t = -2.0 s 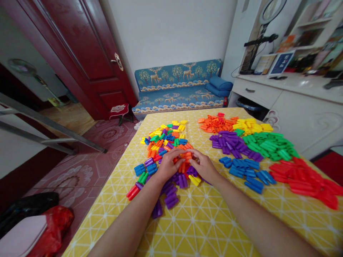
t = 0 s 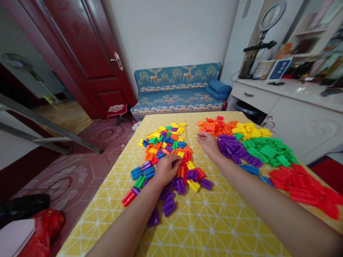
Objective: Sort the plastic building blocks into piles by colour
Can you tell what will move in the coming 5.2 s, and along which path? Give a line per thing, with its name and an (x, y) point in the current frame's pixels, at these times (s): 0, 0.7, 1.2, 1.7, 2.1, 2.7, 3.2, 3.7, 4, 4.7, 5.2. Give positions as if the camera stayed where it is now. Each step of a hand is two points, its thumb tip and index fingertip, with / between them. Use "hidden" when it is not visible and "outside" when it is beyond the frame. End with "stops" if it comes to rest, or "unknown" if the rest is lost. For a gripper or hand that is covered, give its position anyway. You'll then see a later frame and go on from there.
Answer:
yellow plastic block: (181, 154) (176, 157) (173, 152) (174, 151) (175, 152) (175, 152) (174, 152) (172, 151) (171, 151) (171, 156) (172, 156)
left hand: (179, 161)/(182, 161) (174, 165)/(179, 148) (174, 156)/(174, 147) (178, 156)/(175, 146) (178, 156)/(175, 148) (177, 157)/(175, 149) (177, 157)/(175, 149) (175, 154)/(176, 149) (178, 157)/(175, 149) (176, 156)/(176, 149) (176, 157)/(178, 150)
right hand: (198, 139)/(197, 134) (183, 162)/(177, 147) (180, 159)/(178, 148) (183, 156)/(181, 150) (182, 154)/(180, 151) (182, 155)/(180, 152) (182, 155)/(180, 151) stops

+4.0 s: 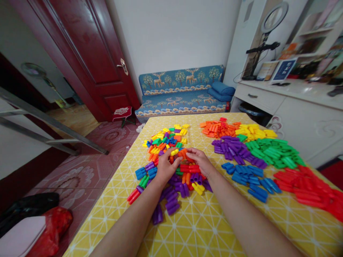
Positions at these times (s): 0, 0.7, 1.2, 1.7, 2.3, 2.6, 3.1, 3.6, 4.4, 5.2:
orange plastic block: (183, 153) (182, 153) (183, 155) (183, 155) (184, 153) (187, 148) (194, 144) (215, 131) hidden hidden
yellow plastic block: (174, 152) (174, 156) (175, 157) (175, 157) (172, 154) (175, 157) (177, 158) (177, 159) (174, 158) (174, 157)
bunch of red plastic blocks: hidden hidden hidden hidden (194, 169) (194, 169) (194, 169) (194, 169) (183, 157) (183, 159)
right hand: (186, 154)/(184, 151) (186, 155)/(184, 150) (187, 155)/(184, 150) (187, 155)/(185, 150) (188, 152)/(188, 147) (190, 149)/(190, 145) (196, 144)/(197, 140) (215, 127)/(219, 121) (182, 160)/(179, 151) (185, 164)/(180, 153)

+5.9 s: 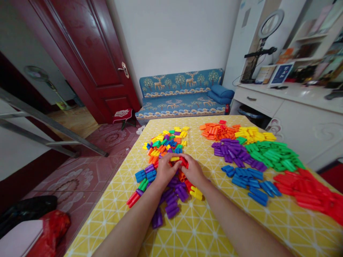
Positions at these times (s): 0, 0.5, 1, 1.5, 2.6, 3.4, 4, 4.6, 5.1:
bunch of red plastic blocks: (184, 162) (184, 162) (184, 161) (188, 156) (183, 159) (188, 157) (194, 154) (184, 175) (186, 170)
left hand: (180, 161)/(180, 157) (181, 162)/(182, 159) (180, 161)/(179, 159) (175, 157)/(173, 156) (178, 160)/(179, 158) (185, 165)/(181, 155) (184, 166)/(183, 156) (182, 165)/(182, 159) (180, 164)/(181, 158)
right hand: (182, 164)/(178, 154) (182, 165)/(178, 155) (182, 164)/(178, 153) (186, 159)/(185, 148) (187, 164)/(182, 158) (187, 161)/(188, 156) (190, 155)/(193, 152) (189, 181)/(184, 177) (188, 176)/(185, 174)

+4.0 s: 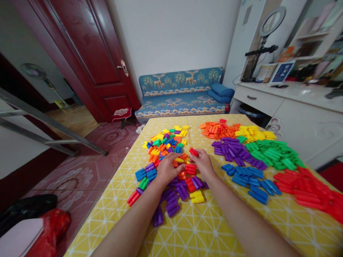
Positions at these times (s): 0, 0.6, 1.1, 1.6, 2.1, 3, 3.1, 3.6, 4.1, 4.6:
bunch of red plastic blocks: (194, 153) (184, 174) (186, 169) (190, 155) (198, 157) (294, 179) hidden hidden hidden hidden
left hand: (184, 165)/(183, 155) (183, 164)/(182, 158) (180, 162)/(181, 157) (181, 163)/(182, 157) (181, 162)/(181, 157) (181, 162)/(181, 158) (181, 162)/(181, 158) (180, 163)/(181, 155) (181, 163)/(182, 156) (171, 146)/(178, 146)
right hand: (190, 154)/(194, 151) (189, 179)/(184, 176) (189, 175)/(185, 172) (190, 156)/(191, 150) (196, 159)/(195, 151) (283, 177)/(283, 165) (271, 171)/(267, 160) (187, 165)/(178, 154) (186, 156)/(182, 155) (184, 158)/(182, 158)

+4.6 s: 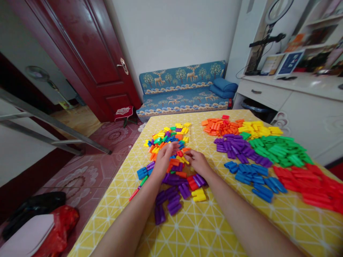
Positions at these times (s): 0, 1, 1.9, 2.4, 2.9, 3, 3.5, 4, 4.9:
bunch of yellow plastic blocks: (186, 158) (187, 160) (183, 152) (206, 145) (248, 130) (258, 126) hidden hidden hidden
left hand: (172, 145)/(179, 144) (180, 160)/(180, 146) (182, 155)/(184, 151) (185, 161)/(185, 153) (184, 162)/(185, 153) (184, 162)/(185, 153) (154, 144)/(161, 144) (146, 140)/(145, 137) (170, 135)/(169, 133)
right hand: (185, 156)/(184, 156) (185, 157)/(183, 149) (185, 154)/(183, 151) (208, 141)/(205, 140) unknown

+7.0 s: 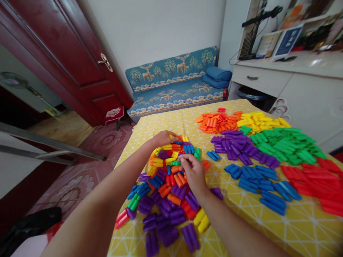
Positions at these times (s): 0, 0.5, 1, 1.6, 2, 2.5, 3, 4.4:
blue plastic block: (213, 156) (213, 156) hidden hidden hidden (185, 158) (199, 164) hidden
pile of mixed-colour plastic blocks: (167, 180) (168, 186) (169, 182) (168, 186) (165, 186) stops
left hand: (178, 139)/(177, 137) (151, 186)/(149, 168) (151, 184)/(145, 167) (144, 158)/(146, 149) (143, 159)/(150, 153) (143, 160)/(149, 156) (144, 160)/(151, 156) (151, 161)/(153, 157)
right hand: (182, 158)/(179, 159) (182, 156)/(179, 154) (183, 156)/(184, 147) (180, 155)/(178, 147) (172, 197)/(182, 171) (188, 162)/(180, 152) (202, 161)/(199, 155) (163, 181)/(150, 171)

